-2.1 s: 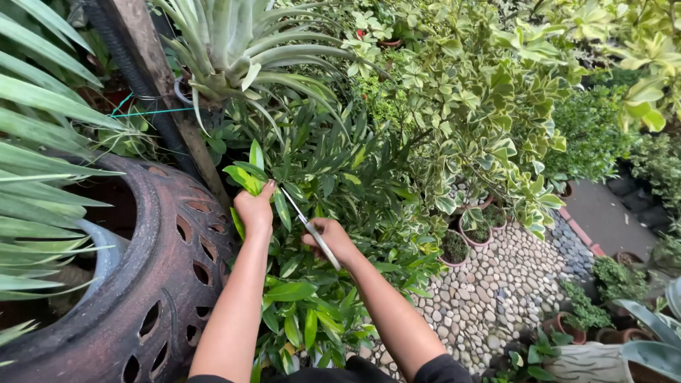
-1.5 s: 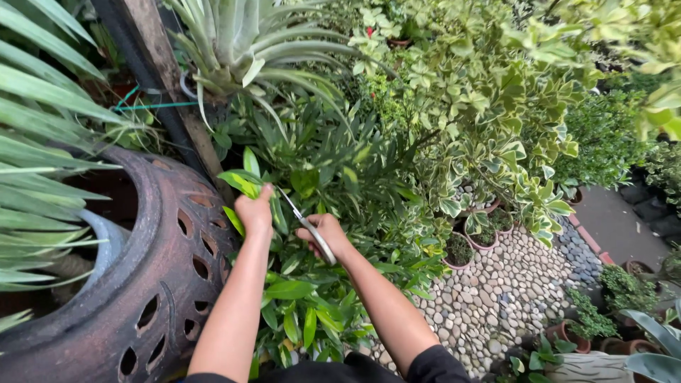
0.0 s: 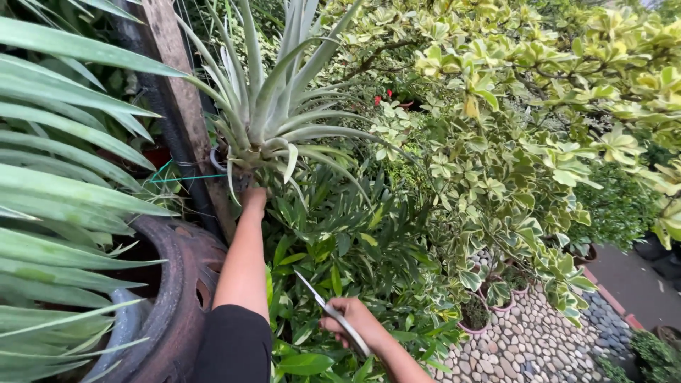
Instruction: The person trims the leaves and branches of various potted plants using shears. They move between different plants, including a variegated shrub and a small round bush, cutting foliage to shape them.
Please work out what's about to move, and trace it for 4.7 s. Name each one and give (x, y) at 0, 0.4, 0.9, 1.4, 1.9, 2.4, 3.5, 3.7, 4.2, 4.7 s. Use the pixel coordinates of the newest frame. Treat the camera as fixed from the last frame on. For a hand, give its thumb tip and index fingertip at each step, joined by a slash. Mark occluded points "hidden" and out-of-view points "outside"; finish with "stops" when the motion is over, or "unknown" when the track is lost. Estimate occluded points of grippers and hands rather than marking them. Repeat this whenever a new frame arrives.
metal garden shears: (331, 312) (299, 256) (275, 238) (267, 238) (276, 259) (360, 314) (379, 291) (376, 291) (370, 289) (365, 295)
left hand: (267, 188)/(257, 175) (261, 195)/(260, 191) (238, 201)/(237, 202) (236, 204)/(236, 206) (232, 209)/(226, 211) (347, 230)/(354, 223) (361, 246)/(358, 242) (359, 249)/(359, 244) (359, 251)/(359, 248) (315, 233)/(311, 234)
right hand: (319, 322)/(326, 324) (288, 265)/(294, 266) (264, 233)/(264, 241) (255, 231)/(256, 240) (259, 259)/(263, 264) (347, 321)/(350, 323) (380, 303)/(388, 289) (373, 301)/(383, 289) (377, 302)/(378, 289) (373, 304)/(374, 294)

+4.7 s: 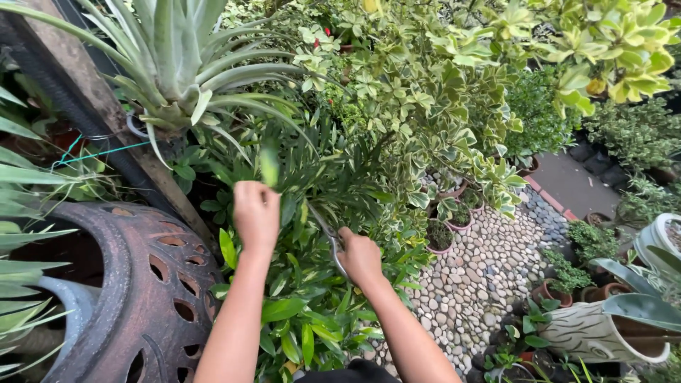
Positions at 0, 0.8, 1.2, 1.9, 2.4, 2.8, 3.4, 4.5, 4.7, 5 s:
metal garden shears: (332, 240) (360, 245) (360, 229) (333, 197) (327, 198) (326, 198) (323, 201) (330, 229) (348, 234) (351, 234)
left hand: (268, 191)/(264, 193) (305, 137)/(315, 131) (312, 167)/(312, 164) (308, 173)/(307, 172) (298, 177)/(305, 173) (308, 173)/(306, 169) (308, 171)/(304, 168) (260, 177)/(266, 163) (337, 181)/(347, 175) (290, 137)/(295, 133)
right hand: (340, 247)/(340, 238) (362, 249)/(367, 238) (361, 234)/(368, 226) (344, 207)/(347, 201) (337, 205)/(340, 201) (337, 208)/(339, 201) (330, 209)/(335, 203) (324, 233)/(335, 222) (341, 235)/(352, 225) (344, 237)/(355, 231)

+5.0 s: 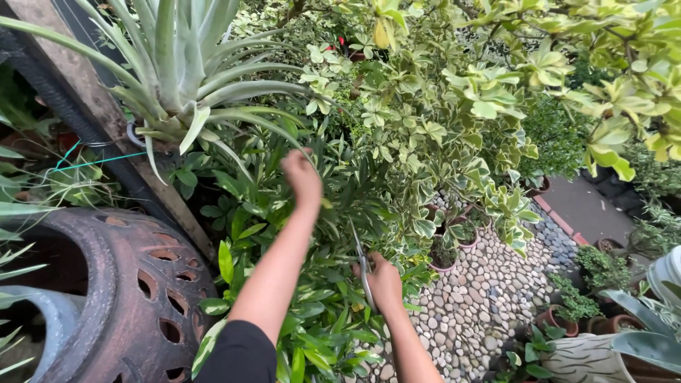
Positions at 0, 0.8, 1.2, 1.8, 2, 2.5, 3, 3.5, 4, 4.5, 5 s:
metal garden shears: (363, 264) (361, 275) (358, 266) (317, 243) (313, 234) (309, 225) (311, 228) (318, 227) (322, 230) (329, 241) (324, 250)
left hand: (304, 157)/(309, 153) (279, 122)/(284, 123) (282, 166)/(279, 162) (279, 229)/(278, 231) (279, 229)/(278, 231) (278, 228)/(276, 231) (266, 222)/(266, 217) (197, 225)/(201, 213) (180, 175)/(187, 161) (215, 141)/(198, 141) (197, 137)/(192, 137)
right hand: (355, 267)/(367, 260) (355, 280)/(367, 270) (350, 274)/(360, 266) (307, 253)/(313, 249) (304, 242)/(309, 237) (301, 236)/(307, 231) (301, 236)/(309, 231) (308, 235)/(314, 230) (311, 239)/(319, 232) (314, 244)/(324, 240) (314, 261)/(325, 253)

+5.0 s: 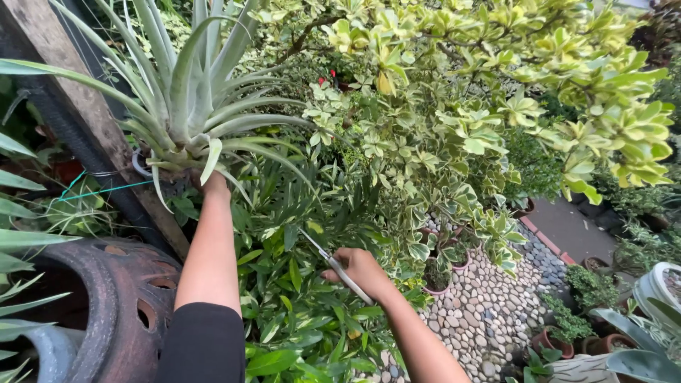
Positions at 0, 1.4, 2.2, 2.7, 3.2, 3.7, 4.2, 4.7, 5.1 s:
metal garden shears: (333, 264) (276, 239) (271, 242) (318, 279) (372, 293) (402, 321) (373, 299) (357, 284) (358, 286)
left hand: (202, 159)/(197, 158) (240, 228)/(236, 222) (240, 232)/(224, 222) (171, 202)/(167, 194) (316, 194)/(326, 191) (380, 222)/(379, 210) (346, 233)/(346, 233) (346, 239)/(344, 239) (358, 239)/(351, 225)
right hand: (324, 275)/(333, 268) (278, 247)/(279, 236) (276, 240)/(282, 236) (314, 289)/(320, 275) (360, 298)/(365, 298) (389, 321)/(394, 324) (360, 299)/(365, 302) (345, 285)/(350, 287) (350, 284)/(355, 282)

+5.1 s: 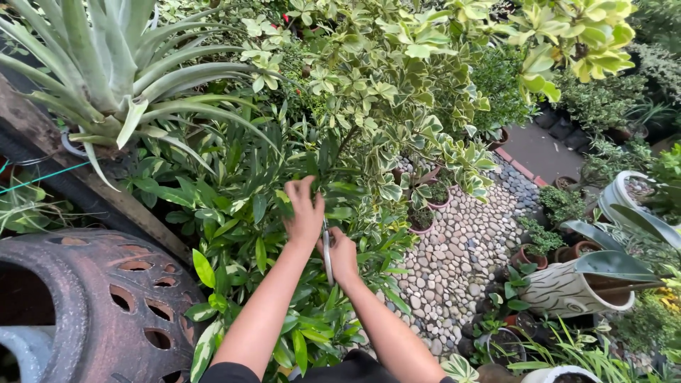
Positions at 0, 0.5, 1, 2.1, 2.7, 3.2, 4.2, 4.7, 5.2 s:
metal garden shears: (326, 240) (326, 243) (317, 248) (349, 256) (324, 227) (318, 224) (316, 225) (315, 230) (284, 268)
left hand: (316, 195)/(307, 181) (323, 193)/(324, 190) (179, 199)/(165, 194) (332, 163)/(330, 157) (311, 178)/(303, 183) (299, 186)/(293, 184) (307, 183)/(310, 175) (312, 178)/(313, 176) (178, 218)/(170, 210)
right hand: (317, 239)/(323, 237) (317, 244)/(327, 242) (304, 246)/(313, 243) (338, 256)/(345, 261) (311, 230)/(316, 231) (303, 222)/(309, 230) (303, 222)/(308, 227) (303, 230)/(310, 232) (274, 278)/(284, 267)

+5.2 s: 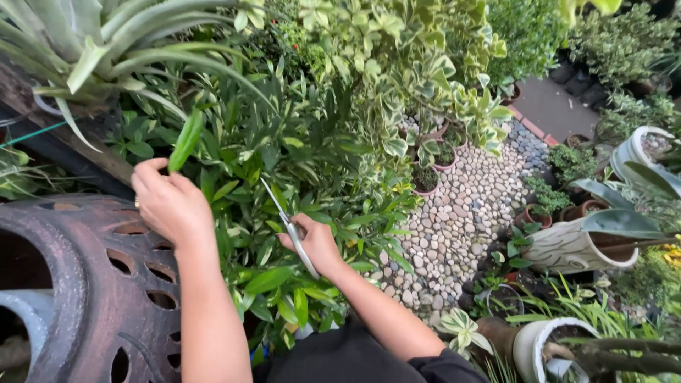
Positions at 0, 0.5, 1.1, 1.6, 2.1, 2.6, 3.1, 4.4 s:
metal garden shears: (291, 228) (284, 253) (374, 243) (384, 238) (369, 238) (361, 240) (362, 240) (370, 239)
left hand: (177, 175)/(168, 166) (177, 191)/(162, 179) (352, 237)/(349, 230) (328, 220)/(324, 219) (327, 224)/(319, 220) (326, 223)/(321, 220) (328, 223)/(326, 223) (170, 182)/(171, 179)
right hand: (281, 237)/(290, 227) (278, 267)/(286, 249) (369, 250)/(365, 248) (380, 244)/(375, 239) (363, 239)/(361, 246) (355, 246)/(357, 251) (355, 244)/(357, 250) (364, 245)/(365, 248)

